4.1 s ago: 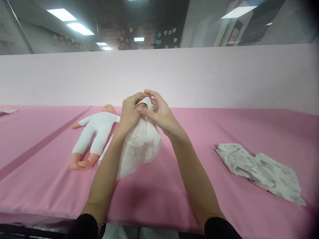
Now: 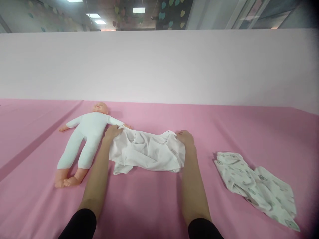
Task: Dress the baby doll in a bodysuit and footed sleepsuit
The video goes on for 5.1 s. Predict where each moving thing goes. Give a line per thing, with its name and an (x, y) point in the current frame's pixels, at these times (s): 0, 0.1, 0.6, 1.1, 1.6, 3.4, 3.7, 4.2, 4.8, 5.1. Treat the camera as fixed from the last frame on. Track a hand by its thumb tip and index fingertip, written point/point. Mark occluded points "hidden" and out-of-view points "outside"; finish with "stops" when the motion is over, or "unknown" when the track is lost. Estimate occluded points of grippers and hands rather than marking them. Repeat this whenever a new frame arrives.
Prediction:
white long-sleeved baby top: (148, 151) (148, 151) (150, 151) (151, 152) (151, 151) (120, 152) stops
baby doll with white cloth body: (91, 129) (91, 129) (91, 129) (91, 129) (91, 129) (93, 128) (95, 127) (152, 102) (179, 140) (168, 148)
left hand: (123, 129)/(120, 131) (124, 128)/(122, 130) (121, 128)/(121, 127) (146, 146)/(145, 137) (145, 147)/(143, 134) (83, 127)/(79, 133) (83, 115)/(83, 112) (137, 121)/(132, 107) (185, 165)/(170, 130) (175, 174)/(163, 142)
right hand: (179, 138)/(177, 135) (176, 135)/(175, 131) (167, 135)/(163, 133) (174, 129)/(171, 129) (167, 132)/(165, 132) (159, 124)/(157, 126) (139, 128)/(138, 131) (171, 105)/(157, 105) (188, 129)/(193, 122) (173, 138)/(180, 130)

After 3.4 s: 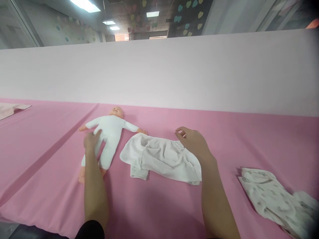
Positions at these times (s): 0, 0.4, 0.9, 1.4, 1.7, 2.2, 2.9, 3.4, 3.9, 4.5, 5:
white long-sleeved baby top: (162, 158) (162, 158) (162, 158) (162, 158) (162, 158) (162, 158) (162, 158) (162, 158) (162, 158) (140, 159) (137, 159)
baby doll with white cloth body: (109, 131) (113, 131) (176, 112) (204, 154) (188, 159) (174, 159) (168, 157) (166, 157) (168, 157) stops
left hand: (101, 130)/(97, 135) (104, 119)/(103, 116) (166, 134)/(159, 119) (217, 185)/(197, 143) (201, 190)/(185, 153) (180, 179)/(169, 149) (150, 144)/(148, 134) (137, 142)/(138, 138) (142, 141)/(142, 122) (139, 141)/(139, 137) (136, 142)/(141, 132)
right hand: (178, 133)/(175, 134) (156, 135)/(155, 138) (197, 117)/(179, 114) (215, 143)/(219, 134) (194, 149)/(201, 141) (177, 147)/(186, 141) (171, 144)/(181, 134) (140, 141)/(140, 136) (140, 143)/(142, 140) (140, 140)/(146, 141) (143, 142)/(145, 140)

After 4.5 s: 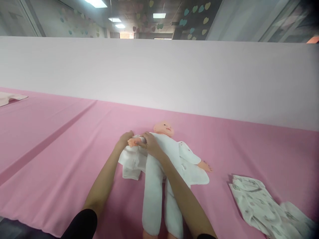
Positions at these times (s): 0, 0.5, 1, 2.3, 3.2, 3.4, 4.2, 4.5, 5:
white long-sleeved baby top: (134, 159) (131, 159) (135, 156) (144, 145) (149, 146) (148, 146) (187, 161) (187, 168) (187, 166)
baby doll with white cloth body: (160, 159) (162, 159) (162, 158) (160, 165) (158, 166) (158, 167) (156, 161) stops
left hand: (134, 141)/(134, 136) (131, 141)/(136, 132) (138, 135)/(142, 135) (166, 147)/(172, 137) (184, 162)/(188, 154) (186, 164)/(190, 155) (183, 144)/(189, 133) (183, 142)/(191, 131) (186, 147)/(193, 143)
right hand: (135, 140)/(140, 142) (137, 142)/(140, 140) (169, 133)/(169, 131) (168, 137)/(168, 132) (185, 147)/(184, 148) (191, 150)/(190, 149) (194, 139)/(193, 138) (184, 154)/(181, 141) unknown

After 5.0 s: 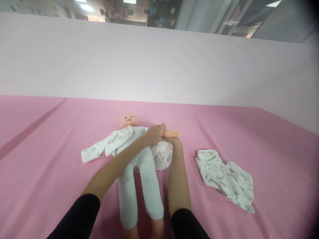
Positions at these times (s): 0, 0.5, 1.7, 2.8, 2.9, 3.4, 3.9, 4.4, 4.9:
white long-sleeved baby top: (161, 152) (161, 150) (162, 148) (156, 146) (158, 147) (150, 143) (148, 140) stops
left hand: (160, 135)/(165, 131) (162, 136)/(167, 131) (156, 143)/(155, 135) (147, 135)/(146, 128) (148, 135)/(146, 128) (142, 134)/(143, 123) (139, 129)/(141, 128) (141, 130)/(144, 130) (146, 130)/(143, 133)

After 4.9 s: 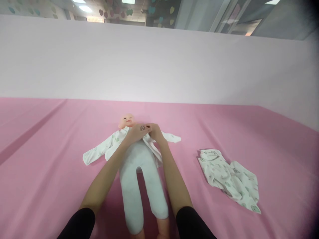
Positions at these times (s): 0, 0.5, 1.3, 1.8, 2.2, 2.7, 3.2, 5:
white long-sleeved baby top: (149, 142) (147, 142) (136, 133) (137, 139) (137, 137) (121, 130) stops
baby doll with white cloth body: (138, 153) (138, 153) (138, 153) (138, 154) (137, 148) (132, 119) stops
left hand: (149, 130)/(145, 133) (131, 136)/(140, 138) (148, 147)/(147, 154) (127, 134)/(125, 139) (138, 140)/(138, 130) (147, 138)/(147, 134) (138, 139)/(137, 131) unknown
right hand: (146, 128)/(145, 132) (159, 133)/(157, 128) (152, 144)/(149, 138) (149, 144)/(145, 127) (145, 136)/(143, 126) (152, 125)/(150, 116) (200, 156)/(205, 153) (160, 105)/(176, 108)

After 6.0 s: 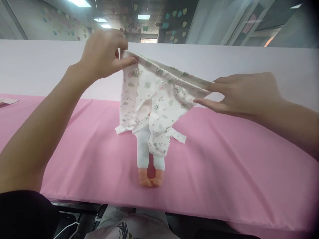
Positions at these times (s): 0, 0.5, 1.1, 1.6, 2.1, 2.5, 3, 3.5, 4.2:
white baby pants with green print: (157, 100) (160, 104) (170, 141) (155, 146) (156, 142) (157, 142) (157, 142) (158, 143) (161, 141)
left hand: (138, 64)/(120, 66) (144, 36)/(135, 48) (154, 104)/(138, 104) (156, 122)/(144, 121) (156, 130)/(145, 128) (154, 124)/(153, 129) (144, 121)/(147, 121) (151, 134)/(150, 132) (152, 128)/(154, 126)
right hand: (196, 95)/(210, 95) (225, 79)/(219, 86) (202, 104)/(210, 112) (150, 130)/(152, 127) (155, 120)/(153, 122) (152, 127)/(151, 128) (149, 130)/(148, 119) (157, 120)/(155, 118) (154, 122)/(151, 117)

